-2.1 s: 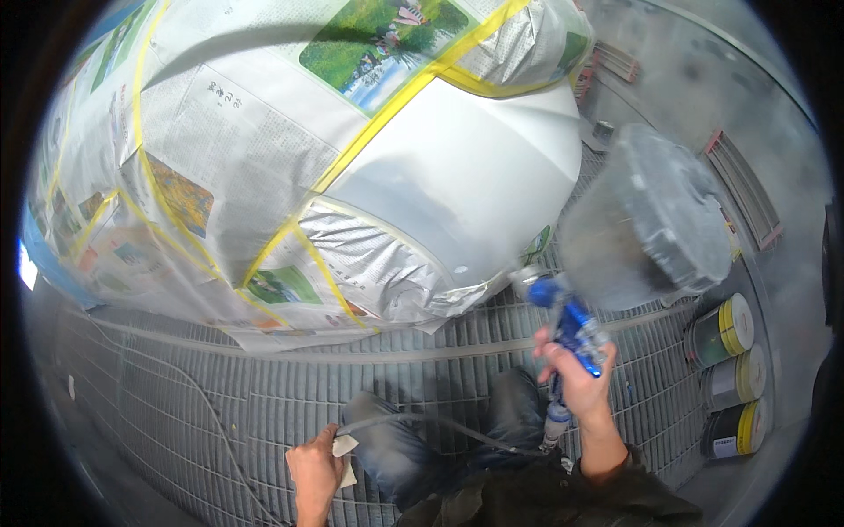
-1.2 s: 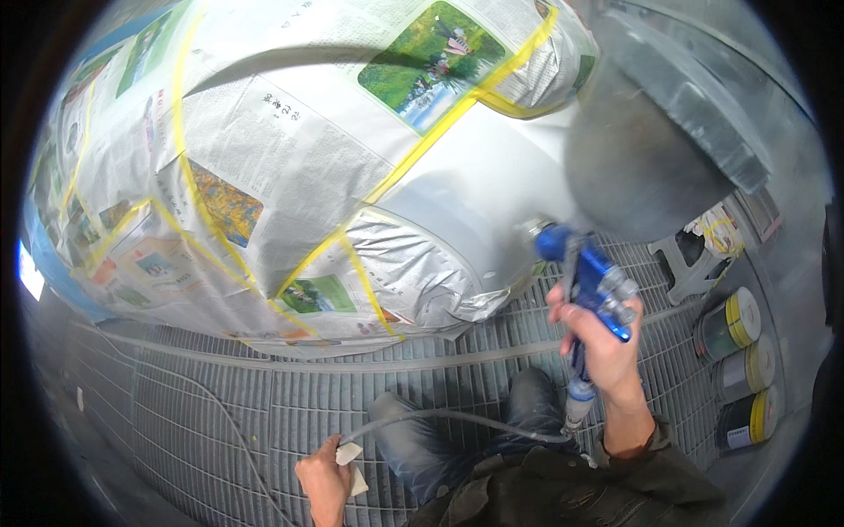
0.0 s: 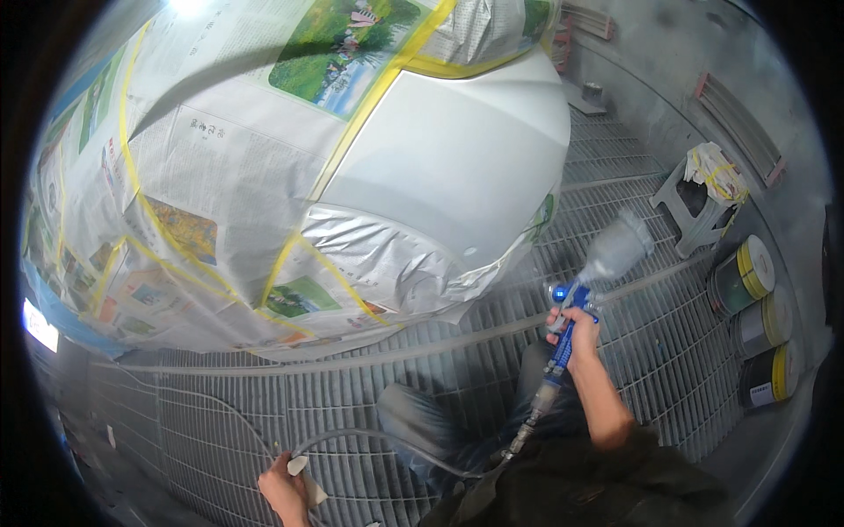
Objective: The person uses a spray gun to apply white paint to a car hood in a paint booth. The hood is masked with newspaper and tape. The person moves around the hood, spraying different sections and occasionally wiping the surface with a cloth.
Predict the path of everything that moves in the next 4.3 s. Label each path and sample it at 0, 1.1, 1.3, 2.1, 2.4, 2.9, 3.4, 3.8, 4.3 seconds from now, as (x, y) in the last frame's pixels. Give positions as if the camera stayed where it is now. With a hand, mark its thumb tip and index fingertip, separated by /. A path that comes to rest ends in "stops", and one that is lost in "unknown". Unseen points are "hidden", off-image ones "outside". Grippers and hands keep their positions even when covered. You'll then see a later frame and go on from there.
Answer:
blue spray gun with gray paint cup: (575, 296) (642, 328) (638, 315) (613, 320) (650, 289) (615, 303) (633, 260) (611, 290) (625, 304)
gray air hose: (385, 436) (490, 413) (486, 412) (477, 412) (478, 412) (478, 409) (460, 402) (468, 402) (484, 402)
small cream cloth: (305, 477) (417, 456) (417, 454) (422, 444) (423, 446) (420, 448) (453, 439) (431, 440) (424, 442)
left hand: (292, 469)/(286, 456) (410, 448)/(401, 442) (409, 448)/(401, 441) (412, 445)/(406, 436) (414, 446)/(408, 438) (412, 444)/(406, 437) (434, 426)/(428, 417) (425, 439)/(418, 432) (419, 442)/(408, 431)
right hand: (566, 308)/(557, 306) (652, 356)/(619, 348) (650, 343)/(622, 341) (631, 351)/(599, 345) (656, 308)/(635, 314) (625, 333)/(608, 330) (652, 287)/(633, 285) (622, 322)/(604, 319) (632, 333)/(612, 329)

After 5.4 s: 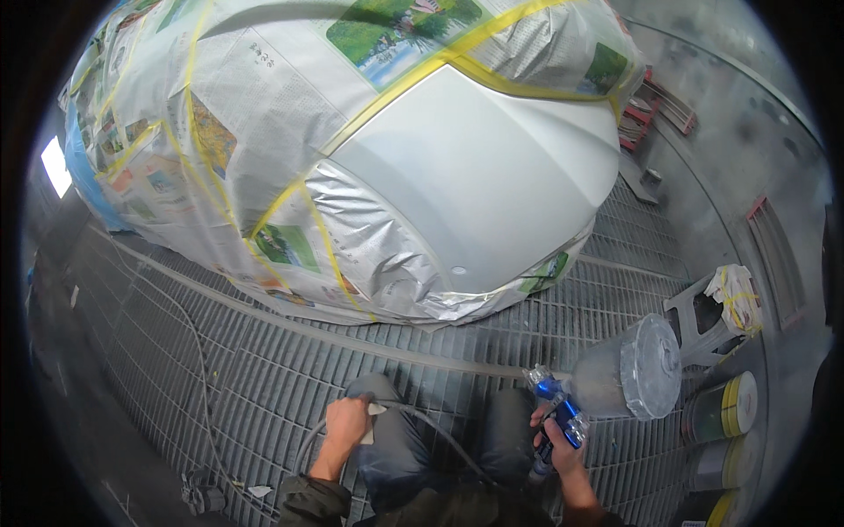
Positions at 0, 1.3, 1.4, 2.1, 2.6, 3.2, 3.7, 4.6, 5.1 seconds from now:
blue spray gun with gray paint cup: (557, 399) (555, 391) (556, 389) (557, 382) (563, 391) (577, 402) (719, 337) hidden hidden
gray air hose: (429, 420) (444, 418) (443, 417) (429, 410) (437, 409) (444, 424) (456, 498) hidden hidden
small cream cloth: (373, 418) (378, 411) (378, 411) (390, 400) (396, 398) (383, 428) (353, 500) hidden hidden
left hand: (366, 410)/(367, 403) (375, 409)/(374, 394) (376, 409)/(374, 394) (385, 403)/(385, 392) (386, 403)/(387, 389) (379, 430)/(379, 410) (342, 496)/(344, 484) unknown
right hand: (547, 420)/(543, 413) (576, 409)/(571, 397) (572, 409)/(567, 397) (532, 404)/(526, 396) (540, 413)/(533, 406) (576, 433)/(564, 413) (726, 393)/(690, 379) unknown

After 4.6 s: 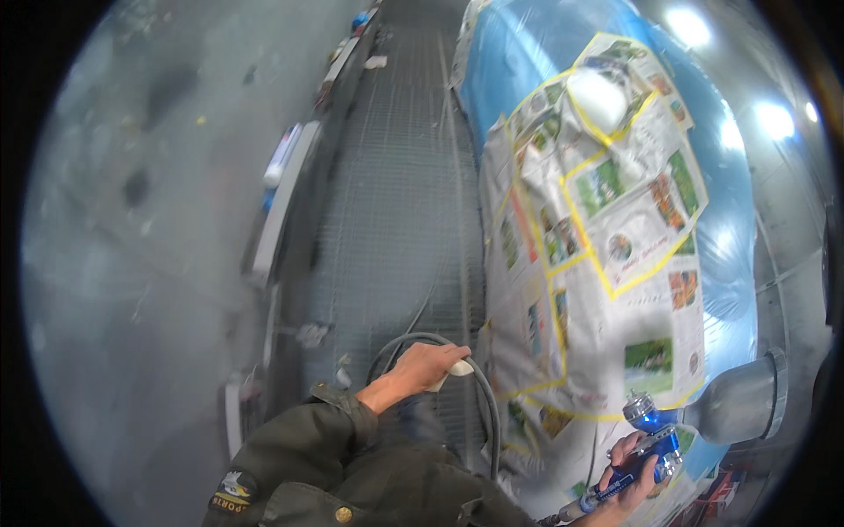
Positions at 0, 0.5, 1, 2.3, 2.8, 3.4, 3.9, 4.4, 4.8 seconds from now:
blue spray gun with gray paint cup: (657, 426) (691, 249) (592, 155) (538, 59) (535, 60) (541, 55) (550, 41) (564, 37) (599, 44)
gray air hose: (492, 406) (557, 200) (489, 135) (474, 86) (468, 84) (471, 79) (473, 73) (477, 67) (486, 72)
small cream cloth: (455, 370) (529, 174) (462, 144) (468, 110) (461, 102) (465, 102) (463, 107) stops
left hand: (450, 365)/(467, 351) (521, 171)/(541, 158) (460, 143)/(474, 144) (470, 109)/(471, 114) (462, 103)/(465, 108) (466, 102)/(467, 107) (466, 108)/(468, 114) stops
right hand: (662, 450)/(636, 439) (691, 267)/(660, 266) (587, 144)/(573, 165) (525, 49)/(533, 65) (526, 50)/(541, 69) (531, 47)/(536, 58) (540, 33)/(545, 47) (554, 28)/(557, 42) (589, 43)/(587, 54)

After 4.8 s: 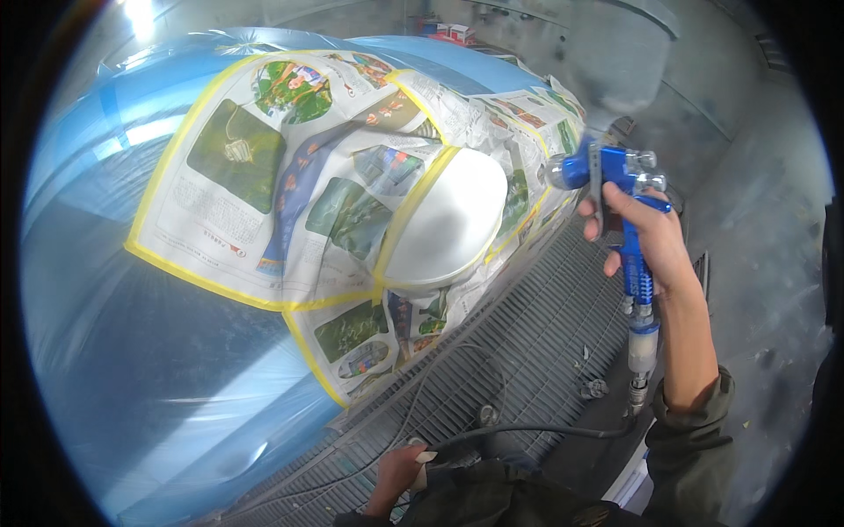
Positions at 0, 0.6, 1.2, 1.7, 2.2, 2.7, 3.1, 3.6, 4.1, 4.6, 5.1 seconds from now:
blue spray gun with gray paint cup: (604, 165) (621, 224) (571, 232) (577, 229) (585, 228) (586, 229) (600, 228) (586, 278) (577, 315) (562, 330) (541, 332)
gray air hose: (518, 427) (560, 395) (500, 441) (483, 449) (499, 443) (516, 438) (518, 427) (497, 438) (476, 455) (469, 457) (466, 461)
small cream cloth: (423, 462) (471, 453) (474, 452) (466, 449) (483, 450) (489, 446) hidden hidden hidden hidden hidden
left hand: (424, 457)/(427, 450) (463, 452)/(464, 440) (470, 457)/(467, 450) (459, 452)/(456, 449) (472, 451)/(469, 449) (486, 452)/(482, 449) (464, 464)/(458, 454) (419, 485)/(420, 475) (390, 488)/(389, 483) (389, 489)/(388, 485) (390, 496)/(389, 490)
right hand: (604, 187)/(587, 199) (647, 243)/(615, 246) (591, 247)/(572, 253) (563, 251)/(545, 256) (575, 246)/(558, 253) (600, 246)/(585, 254) (614, 261)/(593, 256) (591, 316)/(573, 304) (584, 342)/(558, 334) (567, 358)/(547, 348) (547, 359)/(530, 335)

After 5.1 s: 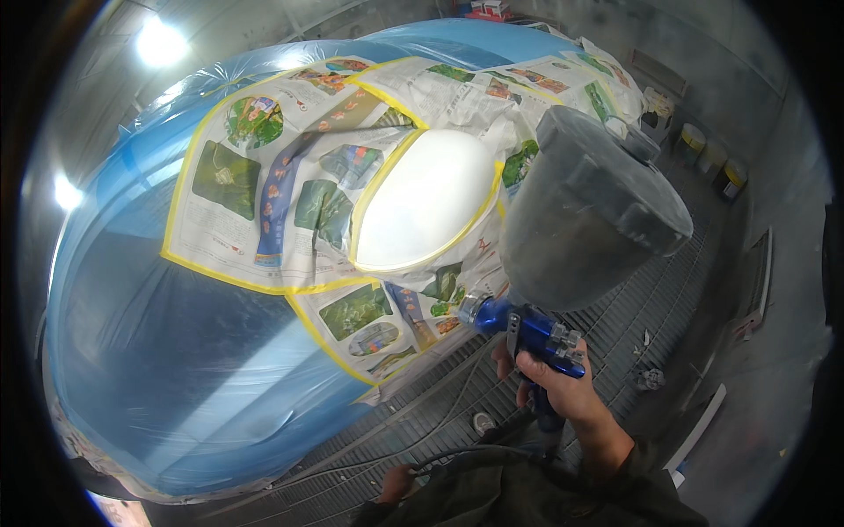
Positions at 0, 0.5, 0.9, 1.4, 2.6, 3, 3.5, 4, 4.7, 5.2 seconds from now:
blue spray gun with gray paint cup: (520, 321) (534, 297) (519, 292) (507, 253) (590, 222) (606, 222) (662, 261) (734, 222) (745, 192) (723, 140)
gray air hose: (475, 448) (477, 445) (486, 445) (496, 441) (542, 403) (555, 396) (562, 401) (632, 342) (689, 250) (699, 195)
small cream cloth: hidden hidden hidden hidden (464, 446) (477, 450) (480, 437) (581, 368) (630, 281) (646, 277)
left hand: (416, 474)/(418, 468) (421, 478)/(421, 472) (430, 463)/(432, 457) (439, 455)/(443, 448) (463, 443)/(467, 436) (473, 449)/(476, 440) (480, 434)/(483, 430) (577, 370)/(580, 362) (633, 278)/(632, 277) (652, 239)/(649, 238)
right hand: (520, 353)/(510, 324) (524, 335)/(521, 300) (532, 326)/(518, 316) (518, 292)/(505, 294) (610, 248)/(587, 248) (631, 248)/(601, 248) (682, 278)/(654, 274) (744, 232)/(728, 236) (748, 195)/(743, 198) (727, 143)/(721, 147)

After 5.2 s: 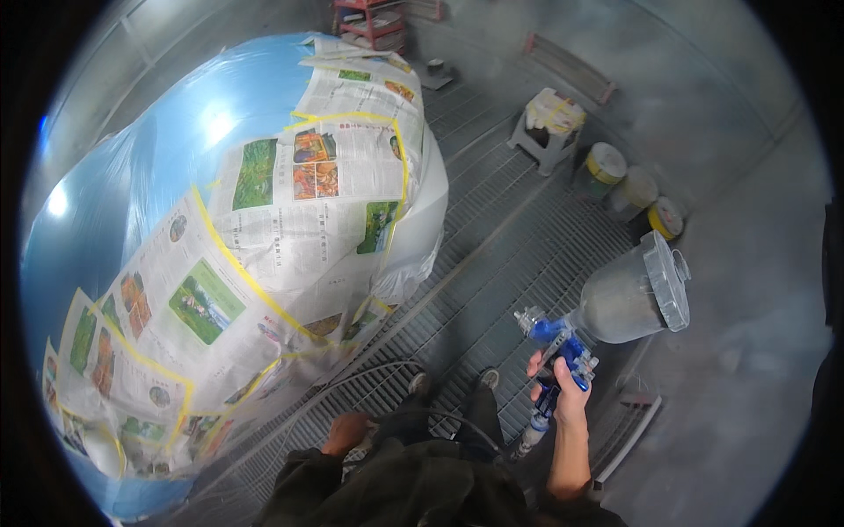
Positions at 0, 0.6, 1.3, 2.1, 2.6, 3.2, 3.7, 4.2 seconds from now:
blue spray gun with gray paint cup: (559, 335) (423, 333) (422, 332) (421, 325) (442, 299) (487, 282) (485, 256) (472, 250)
gray air hose: (446, 415) (406, 440) (383, 405) (357, 402) (372, 387) (430, 371) (448, 330) (453, 342)
small cream cloth: (348, 467) (366, 476) (335, 468) hidden hidden hidden (403, 383) (399, 389)
left hand: (371, 426)/(374, 419) (375, 467)/(372, 462) (338, 457)/(335, 453) (308, 471)/(299, 468) (330, 456)/(319, 452) (371, 431)/(367, 420) (397, 378)/(394, 366) (390, 384)/(382, 375)
right hand: (558, 357)/(546, 346) (438, 352)/(436, 328) (417, 348)/(418, 331) (417, 333)/(412, 326) (436, 309)/(431, 307) (484, 296)/(479, 293) (485, 262)/(481, 264) (473, 256)/(465, 259)

